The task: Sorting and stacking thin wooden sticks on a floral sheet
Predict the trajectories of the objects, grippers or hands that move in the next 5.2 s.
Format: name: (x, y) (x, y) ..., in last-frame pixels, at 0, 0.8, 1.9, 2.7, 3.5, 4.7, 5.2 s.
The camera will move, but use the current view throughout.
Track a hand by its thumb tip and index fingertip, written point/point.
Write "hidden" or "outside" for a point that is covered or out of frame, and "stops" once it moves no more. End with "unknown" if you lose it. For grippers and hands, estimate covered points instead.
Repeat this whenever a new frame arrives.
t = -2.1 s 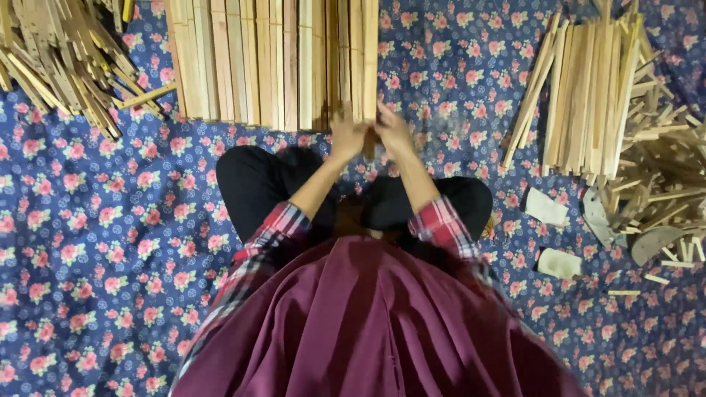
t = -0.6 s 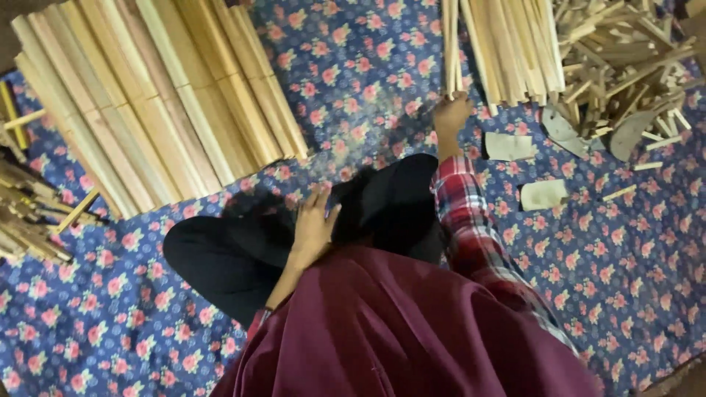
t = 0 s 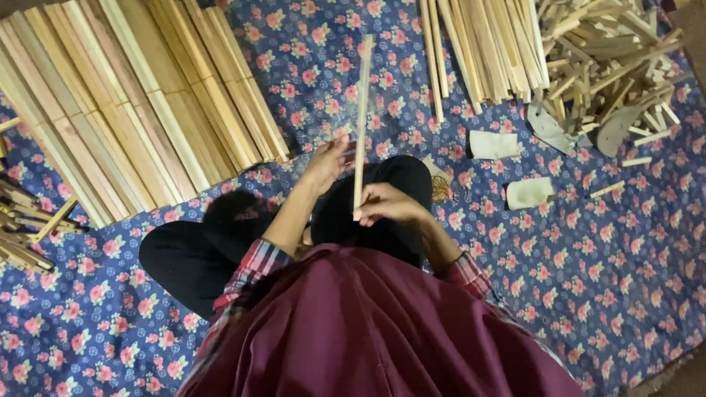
bundle of pale wooden sticks: (363, 127) (314, 123) (318, 125) (288, 161) (289, 127) (287, 122) (284, 140)
thin wooden stick: (431, 55) (412, 57) (301, 145) hidden hidden hidden hidden
thin wooden stick: (439, 39) (439, 39) (439, 39) (416, 6) (294, 107) hidden hidden
left hand: (345, 138)/(348, 138) (312, 141)/(328, 146) (324, 160)/(324, 146) (289, 160)/(301, 169) (285, 135)/(304, 144) (297, 132)/(312, 145) (287, 150)/(302, 156)
right hand: (361, 206)/(361, 200) (412, 106)/(420, 113) (339, 234)/(335, 216) (425, 72)/(428, 80) (345, 217)/(348, 204) (334, 215)/(348, 208) (452, 96)/(470, 87)

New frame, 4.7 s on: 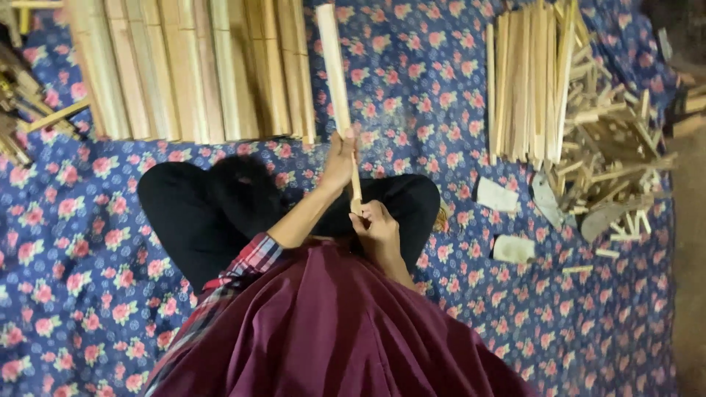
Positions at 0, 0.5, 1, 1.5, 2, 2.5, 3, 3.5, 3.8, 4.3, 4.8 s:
bundle of pale wooden sticks: (342, 116) (334, 131) (330, 132) (346, 125) (345, 125) (359, 140) (370, 197) (374, 200) (381, 200) (378, 204) (365, 211)
thin wooden stick: hidden hidden (453, 127) (350, 113) hidden hidden hidden hidden hidden hidden hidden
left hand: (351, 127)/(357, 143) (334, 140)/(343, 150) (332, 140)/(341, 150) (346, 141)/(340, 141) (342, 144)/(355, 146) (361, 170)/(359, 173) (353, 222)/(335, 205) (351, 222)/(336, 204) (352, 225)/(335, 210) (351, 225)/(334, 213) (356, 222)/(337, 225)
right hand: (350, 215)/(364, 213) (474, 149)/(492, 147) (441, 180)/(443, 177) (352, 230)/(363, 219) (344, 228)/(361, 196) (332, 215)/(346, 189) (416, 183)/(471, 147) (432, 188)/(481, 155) (435, 190)/(481, 155) (431, 188)/(461, 166) (414, 186)/(429, 166)

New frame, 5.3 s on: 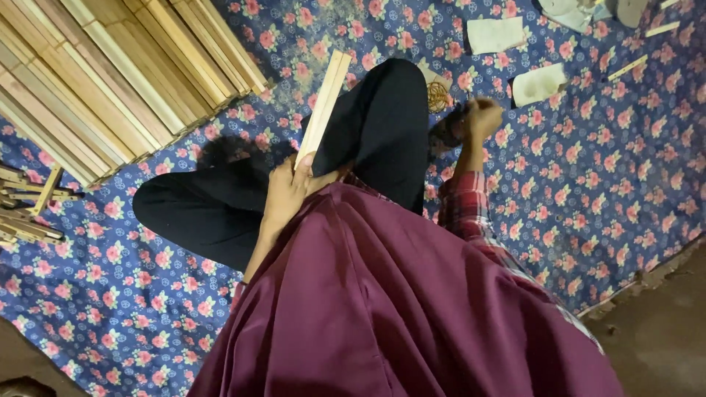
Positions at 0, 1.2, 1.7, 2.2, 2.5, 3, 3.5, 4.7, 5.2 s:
bundle of pale wooden sticks: (310, 143) (272, 136) (263, 134) (274, 132) (267, 175) (277, 170) (289, 119) (305, 90) (294, 69)
rubber band: hidden (350, 129) (319, 140) (334, 41) (328, 106) (336, 89) (327, 59) (336, 36) (316, 39)
left hand: (309, 156)/(310, 172) (291, 147)/(298, 151) (285, 142)/(283, 155) (289, 133)/(296, 144) (296, 163)/(280, 143) (313, 151)/(301, 150) (312, 117)/(313, 128) (326, 147)/(322, 145) (318, 126)/(321, 131)
right hand: (466, 99)/(474, 96) (355, 141)/(343, 136) (314, 150)/(323, 146) (387, 54)/(362, 16) (377, 52)/(377, 26) (335, 59)/(328, 47) (327, 55)/(311, 53) outside (317, 38)/(297, 44)

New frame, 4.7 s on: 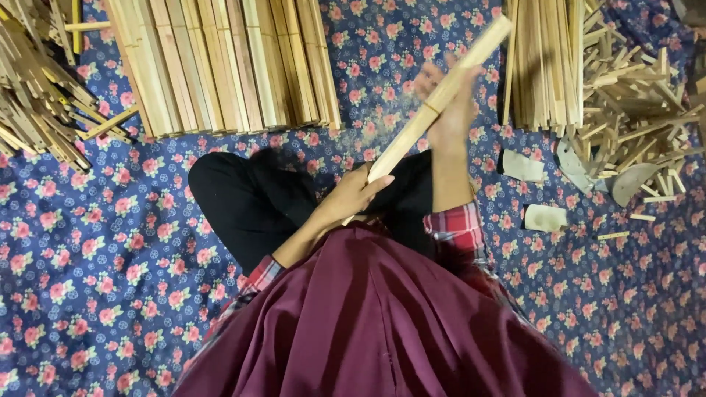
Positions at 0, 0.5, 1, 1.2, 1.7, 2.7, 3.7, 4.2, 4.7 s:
bundle of pale wooden sticks: (417, 125) (406, 113) (394, 129) (363, 129) (353, 107) (323, 49) stops
bundle of yellowish wooden sticks: hidden hidden hidden hidden hidden (519, 67) (495, 72) (415, 125) (401, 125)
rubber band: (430, 109) (409, 108) (401, 119) (368, 122) (357, 100) (324, 47) hidden hidden hidden
left hand: (387, 181)/(378, 182) (383, 166)/(378, 173) (382, 172)/(378, 178) (369, 171)/(368, 176) (360, 148)/(361, 150) (333, 139)/(332, 115) (394, 175)/(390, 172) (390, 146)/(395, 147) (379, 153)/(383, 151)
right hand: (475, 76)/(449, 61) (412, 107)/(392, 107) (405, 119)/(384, 120) (375, 169)/(377, 160) (360, 175)/(365, 157) (335, 110)/(337, 94) (457, 140)/(461, 135) (531, 123)/(537, 123) (486, 144)/(492, 143)

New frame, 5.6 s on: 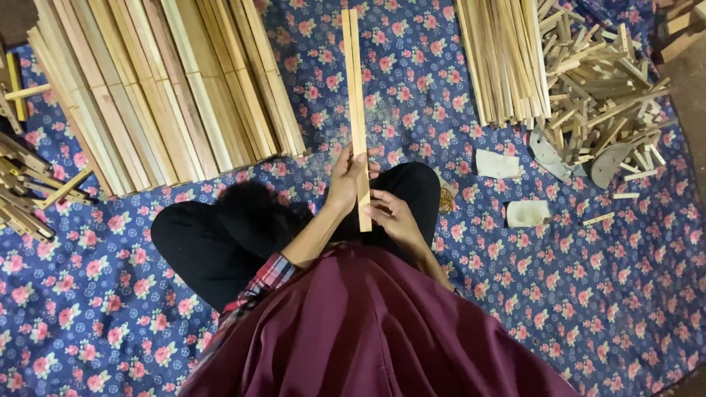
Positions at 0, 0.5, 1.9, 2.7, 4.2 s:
bundle of yellowish wooden sticks: (356, 119) (344, 142) (338, 124) (323, 118) (317, 128)
thin wooden stick: hidden hidden (390, 94) (332, 113) hidden
left hand: (361, 154)/(360, 139) (346, 152)/(351, 152) (340, 133)/(346, 142) (337, 128)/(345, 137) (327, 140)/(337, 141)
right hand: (364, 210)/(364, 195) (357, 223)/(355, 214) (399, 198)/(401, 187) (358, 217)/(363, 212) (368, 203)/(378, 205)

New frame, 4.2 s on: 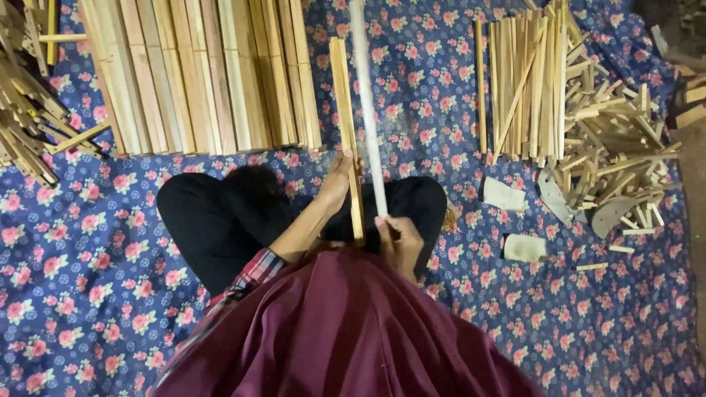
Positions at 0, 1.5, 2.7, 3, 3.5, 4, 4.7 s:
bundle of yellowish wooden sticks: (347, 138) (342, 129) (355, 204) (357, 204) (363, 203) (369, 202) (369, 171)
thin whitish wooden stick: (368, 110) (344, 124) hidden hidden hidden hidden hidden
left hand: (348, 152)/(356, 156) (354, 151)/(360, 152) (352, 223)/(343, 205) (354, 224)/(342, 214) (358, 225)/(342, 214) (359, 225)/(340, 208) (372, 169)/(366, 191)
right hand: (377, 219)/(386, 223) (351, 223)/(355, 213) (405, 195)/(451, 166) (406, 196)/(444, 173) (414, 197)/(467, 156) (427, 195)/(456, 157) (423, 117)/(432, 103)

